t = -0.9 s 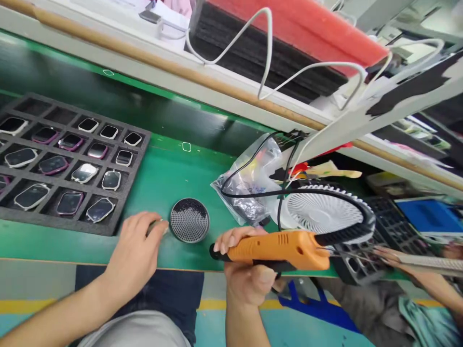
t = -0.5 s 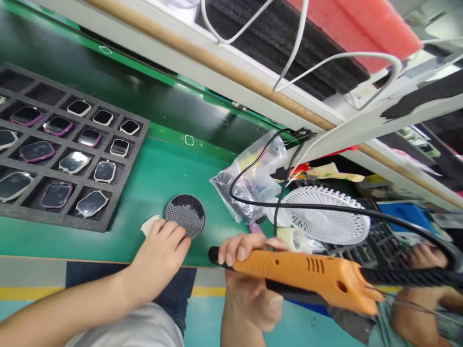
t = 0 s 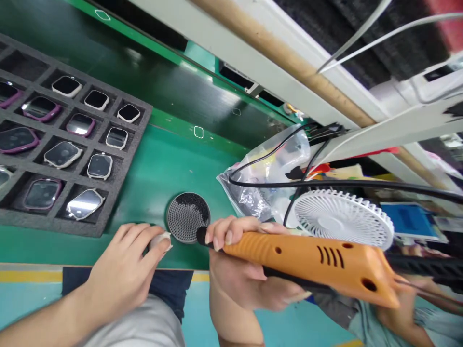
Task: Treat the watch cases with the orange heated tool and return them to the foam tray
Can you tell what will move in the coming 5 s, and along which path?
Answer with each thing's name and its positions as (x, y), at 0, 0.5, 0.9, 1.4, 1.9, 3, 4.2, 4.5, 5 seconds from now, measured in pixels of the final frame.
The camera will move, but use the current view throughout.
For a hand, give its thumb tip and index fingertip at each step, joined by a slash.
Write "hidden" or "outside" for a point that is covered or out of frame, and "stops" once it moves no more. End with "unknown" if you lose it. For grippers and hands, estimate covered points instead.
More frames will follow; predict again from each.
orange electric tool: (297, 258) (266, 236) (261, 249) (227, 249) (215, 245) (231, 249) (260, 237) (255, 236) (227, 243)
left hand: (155, 252)/(169, 242) (158, 254)/(169, 241) (157, 257)/(171, 246) (160, 255)/(170, 245) (159, 254)/(169, 246) (159, 252)/(168, 242) (163, 255)/(171, 244) (164, 257)/(171, 247) (160, 254)/(168, 247)
right hand: (311, 292)/(265, 228) (282, 264)/(245, 212) (282, 264)/(251, 228) (242, 254)/(223, 232) (226, 245)/(204, 230) (209, 253)/(206, 207) (289, 264)/(230, 215) (228, 250)/(224, 206) (236, 253)/(212, 228)

